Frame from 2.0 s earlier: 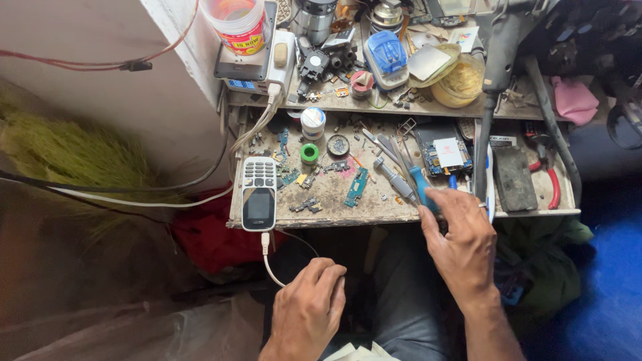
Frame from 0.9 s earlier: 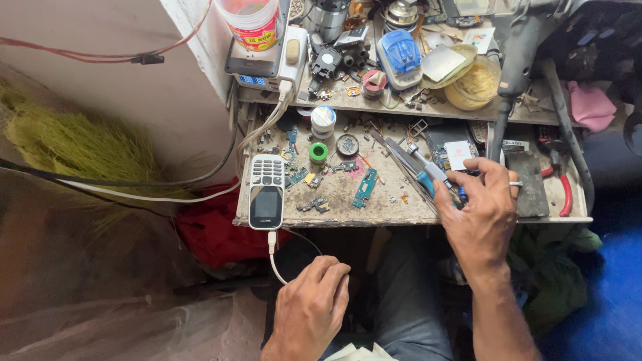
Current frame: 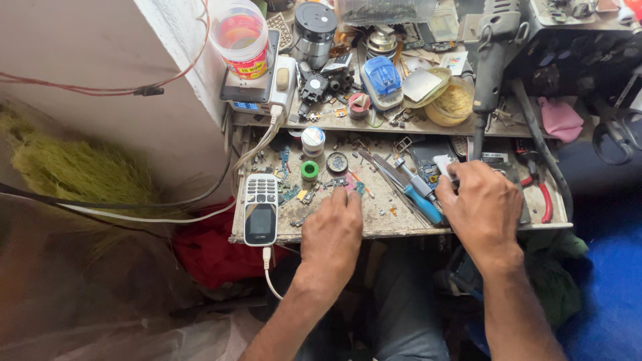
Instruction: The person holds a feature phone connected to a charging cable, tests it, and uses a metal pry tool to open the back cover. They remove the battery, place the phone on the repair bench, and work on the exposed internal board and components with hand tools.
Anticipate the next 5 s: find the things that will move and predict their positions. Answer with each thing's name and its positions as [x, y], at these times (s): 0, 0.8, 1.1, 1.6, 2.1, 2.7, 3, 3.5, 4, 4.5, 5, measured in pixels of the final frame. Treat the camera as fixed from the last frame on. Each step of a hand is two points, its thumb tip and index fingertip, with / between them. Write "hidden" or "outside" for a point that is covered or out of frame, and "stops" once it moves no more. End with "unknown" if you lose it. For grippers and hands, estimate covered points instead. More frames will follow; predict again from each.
green phone circuit board: hidden hidden hidden hidden [374, 139] [351, 217] [344, 216] stops
white square phone display panel: [445, 165] [444, 167] [401, 211] [352, 211] [345, 214] [324, 220] [324, 221] [323, 230] [320, 233] [319, 234] [328, 217]
small teal circuit strip: [359, 188] [359, 186] [352, 190] [338, 200] stops
left hand: [347, 217]/[351, 205] [363, 211]/[362, 204] [372, 218]/[386, 187] [337, 227]/[336, 212] [333, 232]/[331, 216] [316, 240]/[310, 217] [319, 240]/[316, 222] [318, 243]/[313, 228] [315, 247]/[311, 232] [314, 250]/[311, 232] [320, 243]/[326, 217]
right hand: [443, 179]/[452, 168] [439, 178]/[452, 157] [398, 217]/[404, 194] [387, 148]/[393, 147] [394, 154]/[396, 159] [381, 234]/[380, 221] [376, 236]/[374, 223] [382, 220]/[388, 211] [389, 207]/[393, 199] [362, 230]/[354, 193] [382, 218]/[380, 201]

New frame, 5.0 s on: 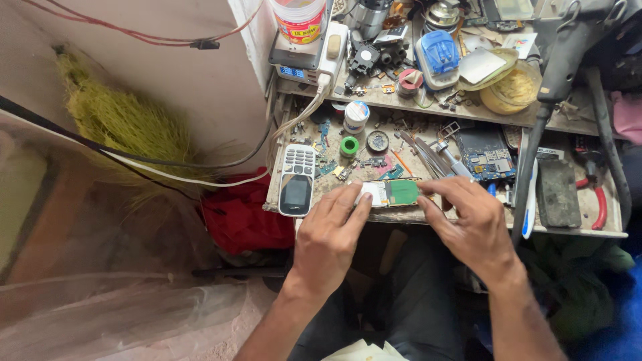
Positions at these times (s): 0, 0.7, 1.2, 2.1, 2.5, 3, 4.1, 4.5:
green phone circuit board: [385, 194] [389, 192] [414, 166] [395, 202] [399, 212] [391, 197] [398, 195] [401, 193]
white square phone display panel: [367, 195] [359, 189] [344, 198] [342, 200] [342, 203] [358, 206] [381, 191] [380, 191]
left hand: [356, 220]/[365, 194] [353, 203]/[346, 190] [337, 212]/[329, 202] [334, 214]/[326, 201] [334, 217]/[327, 203] [348, 221]/[345, 209] [369, 213]/[381, 188] [368, 211]/[387, 192]
right hand: [421, 203]/[422, 185] [395, 217]/[392, 183] [412, 183]/[429, 144] [405, 218]/[400, 193] [408, 228]/[403, 204] [401, 218]/[395, 194] [433, 204]/[435, 194] [437, 207]/[438, 199]

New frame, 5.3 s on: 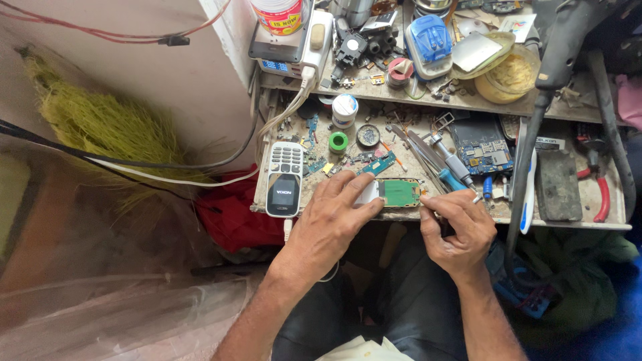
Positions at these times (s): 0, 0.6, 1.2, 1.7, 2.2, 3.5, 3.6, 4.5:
green phone circuit board: [389, 193] [388, 194] [387, 193] [385, 193] [388, 194] [394, 213] stops
white square phone display panel: [369, 193] [368, 193] [368, 193] [366, 193] [370, 194] [373, 210] stops
left hand: [360, 218]/[378, 199] [359, 219]/[379, 199] [360, 221]/[379, 200] [361, 221]/[377, 199] [361, 221]/[382, 200] [357, 240]/[389, 224] stops
right hand: [425, 205]/[426, 198] [423, 206]/[425, 198] [421, 206]/[422, 200] [417, 207]/[418, 199] [422, 206]/[422, 200] [432, 232]/[430, 225] [431, 230]/[429, 223] [429, 227]/[429, 221]

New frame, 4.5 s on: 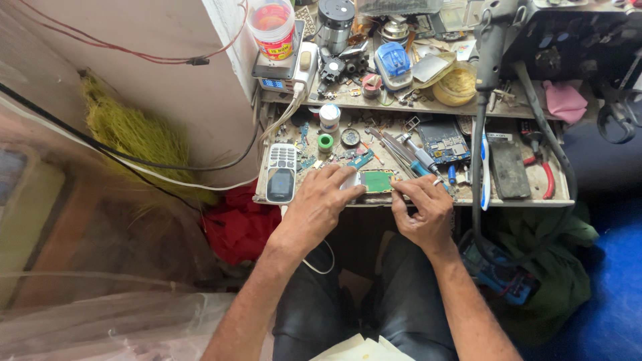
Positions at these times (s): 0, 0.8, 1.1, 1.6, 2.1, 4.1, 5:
left hand: [339, 203]/[363, 187] [335, 168]/[345, 136] [118, 170]/[66, 146] [348, 310]/[351, 300] [353, 314]/[345, 310] [379, 241]/[393, 223] [346, 182]/[358, 170]
right hand: [397, 190]/[395, 183] [422, 182]/[423, 173] [427, 210]/[427, 200] [401, 265]/[403, 257] [399, 262]/[401, 254] [396, 251]/[404, 244] [398, 250]/[405, 244]

